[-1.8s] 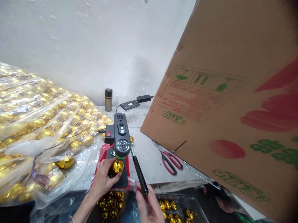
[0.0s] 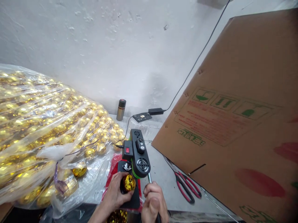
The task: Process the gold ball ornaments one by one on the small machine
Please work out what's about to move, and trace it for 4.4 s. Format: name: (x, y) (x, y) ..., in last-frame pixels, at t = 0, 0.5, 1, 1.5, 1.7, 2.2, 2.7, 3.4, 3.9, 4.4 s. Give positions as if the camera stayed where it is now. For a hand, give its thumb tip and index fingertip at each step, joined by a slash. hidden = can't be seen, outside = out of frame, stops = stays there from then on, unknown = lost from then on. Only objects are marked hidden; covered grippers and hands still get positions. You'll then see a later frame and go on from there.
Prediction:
gold ball ornament: (101, 149) (101, 149) (101, 149) (107, 157) (118, 170) (127, 182) (130, 184) (128, 183) stops
black-handled drill press lever: (155, 204) (157, 207) (160, 205) (163, 205) (167, 198) (166, 202) (165, 205) (156, 209) (154, 208) (154, 207)
left hand: (127, 191)/(126, 175) (128, 189)/(127, 174) (98, 164)/(101, 159) (109, 158)/(107, 151) (119, 172)/(115, 162) (126, 189)/(123, 174) (128, 191)/(126, 177) (127, 190)/(127, 177) (127, 190)/(127, 175) (128, 189)/(128, 173)
right hand: (154, 195)/(142, 203) (155, 191)/(145, 202) (154, 185)/(144, 199) (157, 182)/(146, 199) (158, 175)/(150, 195) (157, 180)/(147, 195) (155, 183)/(145, 195) (151, 197)/(142, 205) (152, 196)/(141, 204) (153, 194)/(142, 202)

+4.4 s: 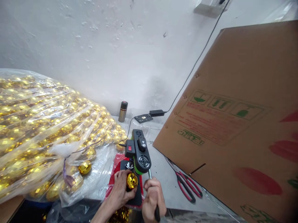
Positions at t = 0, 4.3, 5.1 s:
gold ball ornament: (85, 167) (130, 182) (131, 182)
black-handled drill press lever: (155, 201) (164, 196) (157, 204)
right hand: (154, 189)/(144, 198) (151, 203)/(154, 180) (152, 197)/(143, 203)

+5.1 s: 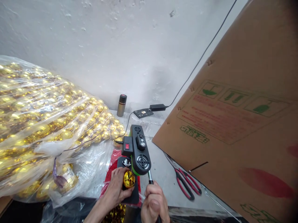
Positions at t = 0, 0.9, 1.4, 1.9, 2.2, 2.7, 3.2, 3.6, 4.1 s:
gold ball ornament: (118, 142) (118, 142) (118, 142) (114, 151) (111, 156) (115, 175) (127, 180) stops
black-handled drill press lever: (155, 205) (166, 202) (163, 204) (160, 205) (165, 202) (167, 198) (167, 202) (165, 206) (155, 207)
right hand: (150, 198)/(140, 204) (155, 183)/(145, 195) unknown

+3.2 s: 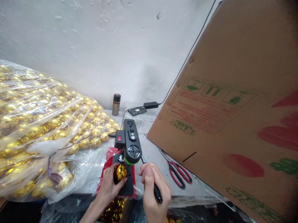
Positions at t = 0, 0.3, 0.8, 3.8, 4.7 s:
gold ball ornament: hidden hidden hidden (102, 142) (119, 168)
black-handled drill press lever: (154, 185) (153, 190) (146, 194) (148, 189) (153, 188)
left hand: (122, 177)/(118, 165) (125, 178)/(123, 166) (125, 179)/(123, 170) (99, 149)/(103, 141) (119, 169)/(115, 160)
right hand: (145, 167)/(139, 182) (145, 173)/(138, 185) (143, 184)/(134, 192) (144, 175)/(136, 191) (145, 172)/(138, 186)

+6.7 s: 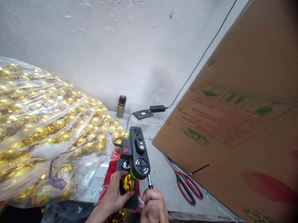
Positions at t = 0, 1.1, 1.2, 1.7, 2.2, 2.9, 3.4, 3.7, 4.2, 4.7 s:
gold ball ornament: hidden hidden hidden hidden hidden (111, 161) (130, 190) (132, 190) (132, 187) (131, 182)
black-handled drill press lever: (154, 209) (160, 214) (165, 209) (157, 211) (157, 210) (158, 210) (167, 207) (164, 211) (163, 216) (155, 214)
left hand: (128, 190)/(125, 175) (127, 184)/(124, 173) (126, 184)/(123, 172) (100, 167)/(104, 162) (98, 142)/(100, 140) (112, 155)/(109, 148) (122, 183)/(121, 168) (122, 185)/(123, 170) (126, 186)/(124, 174) (128, 188)/(126, 176)
right hand: (153, 202)/(139, 211) (155, 194)/(143, 205) (156, 187)/(145, 202) (151, 192)/(141, 203) (151, 192)/(138, 202) (151, 192)/(142, 203) (157, 184)/(149, 203) (154, 189)/(144, 201) (153, 192)/(144, 203) (152, 203)/(140, 212)

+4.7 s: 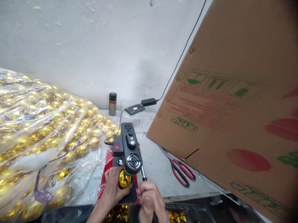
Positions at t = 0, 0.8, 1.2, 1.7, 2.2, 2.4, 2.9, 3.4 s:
gold ball ornament: (124, 179) (123, 178) (121, 180) (121, 198) stops
gold ball ornament: (95, 142) (95, 142) (95, 142) (95, 142) (96, 152) (103, 164) (109, 184) (122, 182)
black-handled drill press lever: (151, 204) (148, 202) (150, 201) (151, 199) (153, 197) (155, 200) (154, 202) (154, 203)
left hand: (127, 183)/(124, 172) (126, 182)/(124, 173) (127, 184)/(126, 171) (92, 159)/(96, 158) (101, 153)/(99, 143) (107, 161)/(102, 151) (112, 178)/(109, 169) (121, 181)/(117, 169)

